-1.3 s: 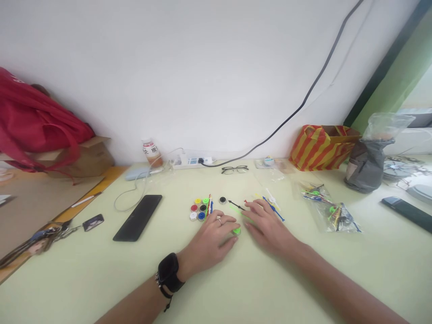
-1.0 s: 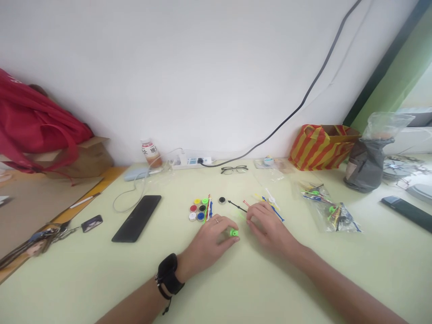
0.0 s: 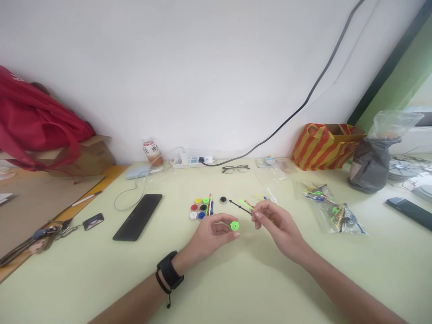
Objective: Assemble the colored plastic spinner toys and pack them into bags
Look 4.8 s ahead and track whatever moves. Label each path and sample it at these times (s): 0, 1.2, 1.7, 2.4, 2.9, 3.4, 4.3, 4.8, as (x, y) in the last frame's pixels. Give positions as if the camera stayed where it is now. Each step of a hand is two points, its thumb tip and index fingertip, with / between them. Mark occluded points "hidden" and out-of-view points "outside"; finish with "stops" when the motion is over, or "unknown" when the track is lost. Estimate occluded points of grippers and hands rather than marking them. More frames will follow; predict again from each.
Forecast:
green plastic spinner arrow: (248, 207) (244, 231) (245, 229) (237, 232) (237, 229) (236, 227) (234, 222) (240, 231)
red plastic spinner: (251, 205) (251, 205) (251, 205) (251, 205) (251, 205) (251, 205) (259, 200) (261, 206)
left hand: (241, 235)/(239, 225) (242, 239)/(241, 235) (242, 237)/(240, 234) (234, 225)/(235, 216) (236, 227)/(236, 219) (235, 225)/(235, 218) (233, 220)/(233, 216) (236, 226)/(236, 221)
right hand: (257, 212)/(256, 218) (246, 232)/(245, 229) (247, 227)/(246, 226) (250, 228)/(242, 212) (246, 227)/(264, 242) (252, 223)/(252, 226) (257, 221)/(257, 218) (247, 237)/(239, 229)

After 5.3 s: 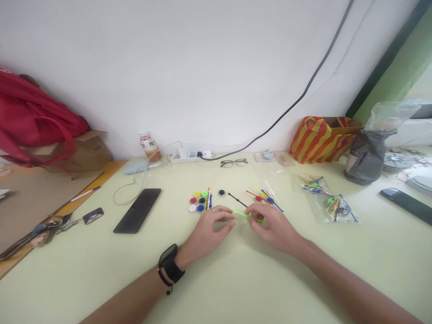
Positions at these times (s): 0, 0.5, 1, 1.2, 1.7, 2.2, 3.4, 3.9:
green plastic spinner disc: (258, 219) (260, 210) (261, 203) (261, 203) (261, 203) (261, 203) (261, 203) hidden
green plastic spinner arrow: (246, 216) (253, 207) (259, 199) (259, 199) (259, 199) (259, 199) (259, 199) hidden
black plastic spinner disc: (221, 192) (227, 205) (233, 222) (233, 227) (226, 207) (235, 218) (234, 226) (241, 231)
black plastic spinner arrow: (238, 200) (238, 200) (236, 200) (237, 209) (234, 227) (231, 227) (239, 227) (241, 238)
left hand: (236, 225)/(239, 222) (230, 222)/(234, 199) (231, 227)/(238, 223) (233, 233)/(234, 228) (230, 216)/(228, 205) (240, 236)/(241, 217) (238, 232)/(239, 227) (244, 238)/(245, 231)
right hand: (252, 220)/(247, 220) (249, 220)/(239, 210) (246, 226)/(237, 215) (248, 223)/(241, 219) (245, 226)/(245, 231) (240, 220)/(245, 222) (243, 219)/(242, 213) (244, 213)/(243, 212)

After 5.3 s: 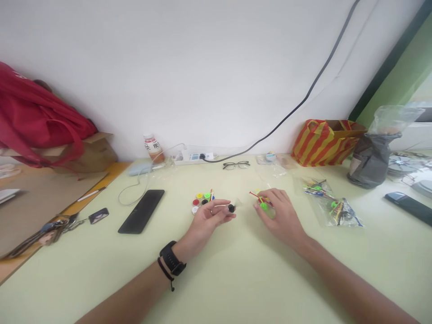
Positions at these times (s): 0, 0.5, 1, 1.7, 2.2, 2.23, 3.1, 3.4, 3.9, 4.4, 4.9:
green plastic spinner disc: (264, 206) (255, 211) (248, 222) (246, 226) stops
green plastic spinner arrow: (265, 207) (256, 212) (248, 222) (248, 227) stops
black plastic spinner disc: (232, 208) (224, 206) (232, 220) (234, 225) stops
black plastic spinner arrow: (232, 207) (224, 206) (231, 220) (236, 226) stops
blue plastic spinner: hidden (263, 214) (261, 221) (259, 226) stops
red plastic spinner: (259, 199) (245, 208) (238, 216) (230, 214) stops
yellow plastic spinner: hidden (250, 205) (244, 217) (240, 218) stops
clear plastic bag: (268, 176) (268, 176) (268, 176) (268, 176) (268, 176) (268, 176) (261, 182) (251, 187) (239, 182) (245, 162) (240, 174)
left hand: (230, 210)/(231, 205) (226, 204)/(225, 202) (237, 224)/(240, 220) (231, 213)/(235, 203) (191, 144)/(189, 134) (191, 146)/(189, 135) (210, 162)/(216, 160) (241, 174)/(240, 176) (240, 175)/(238, 183) (235, 185)/(232, 184) (230, 181)/(231, 175)
right hand: (259, 206)/(259, 199) (255, 216)/(247, 205) (254, 225)/(246, 216) (259, 206)/(254, 198) (281, 174)/(283, 175) (281, 172)/(283, 174) (260, 163)/(261, 162) (253, 163)/(257, 158) (241, 178)/(239, 174) (260, 159)/(262, 159) (260, 170)/(257, 164)

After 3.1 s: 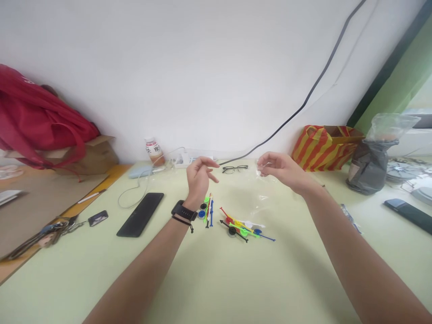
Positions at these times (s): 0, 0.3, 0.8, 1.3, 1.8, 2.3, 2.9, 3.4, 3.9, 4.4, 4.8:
clear plastic bag: (260, 187) (250, 192) (238, 187) (244, 168) (239, 179) (247, 186) (248, 183) (257, 185) (255, 179) (244, 176) (241, 176)
left hand: (210, 167)/(216, 165) (240, 179)/(239, 182) (238, 181)/(237, 188) (233, 191)/(231, 189) (229, 187)/(230, 180) (239, 192)/(246, 192) (231, 179)/(230, 179) (232, 176)/(232, 174) (234, 192)/(235, 188) (226, 179)/(229, 175) (230, 176)/(232, 175)
right hand: (258, 169)/(260, 168) (252, 169)/(256, 164) (240, 184)/(237, 179) (258, 165)/(261, 165) (258, 176)/(256, 170) (269, 197)/(246, 180) (277, 193)/(245, 177) (284, 185)/(236, 174) (292, 165)/(239, 168) (277, 161)/(239, 168) (273, 169)/(238, 166)

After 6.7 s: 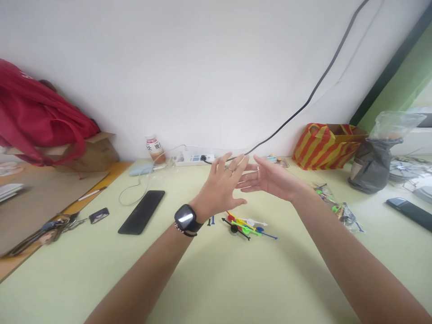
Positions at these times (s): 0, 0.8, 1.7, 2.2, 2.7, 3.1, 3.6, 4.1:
red plastic spinner: (231, 218) (231, 218) (231, 218) (231, 218) (231, 218) (232, 217) (254, 173) (268, 157)
yellow plastic spinner: (240, 222) (240, 222) (240, 222) (240, 222) (240, 222) (240, 222) (251, 181) (259, 163)
white plastic spinner: (250, 222) (250, 222) (268, 161) (257, 168) (218, 191) (215, 193) (211, 189) (215, 192)
clear plastic bag: (240, 173) (227, 174) (228, 181) (232, 180) (228, 182) stops
left hand: (247, 201)/(252, 159) (227, 187)/(226, 161) (226, 188)/(233, 172) (229, 186)/(239, 174) (227, 184)/(238, 173) (226, 185)/(236, 173) (222, 178)/(234, 172) (227, 181)/(238, 174)
right hand: (253, 156)/(236, 172) (250, 214)/(243, 211) (272, 156)/(272, 158) (267, 164)/(266, 165) (251, 178)/(249, 181) (228, 212)/(219, 208) (258, 169)/(256, 165) (272, 150)/(273, 148)

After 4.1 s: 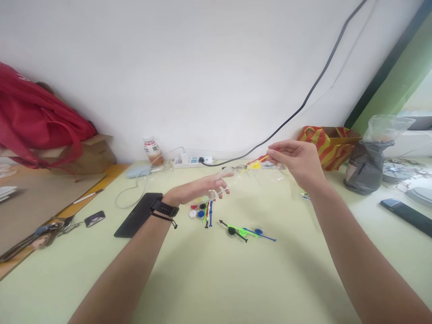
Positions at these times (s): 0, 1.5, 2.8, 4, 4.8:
black plastic spinner disc: (232, 230) (232, 230) (232, 230) (247, 189) (263, 172)
black plastic spinner arrow: (234, 231) (234, 231) (234, 231) (245, 185) (263, 173)
red plastic spinner: (265, 159) (243, 179) (230, 189) (235, 198) (239, 198)
yellow plastic spinner: (256, 166) (235, 196) (227, 183) (240, 198) (242, 196)
clear plastic bag: (225, 183) (227, 195) (224, 186) (235, 193) (242, 188)
left hand: (225, 183)/(236, 176) (235, 184)/(251, 183) (237, 185)/(233, 178) (241, 205)/(239, 193) (241, 199)/(242, 196)
right hand: (269, 152)/(270, 151) (255, 173)/(248, 165) (237, 236)/(238, 227) (253, 193)/(245, 190) (258, 163)/(269, 165)

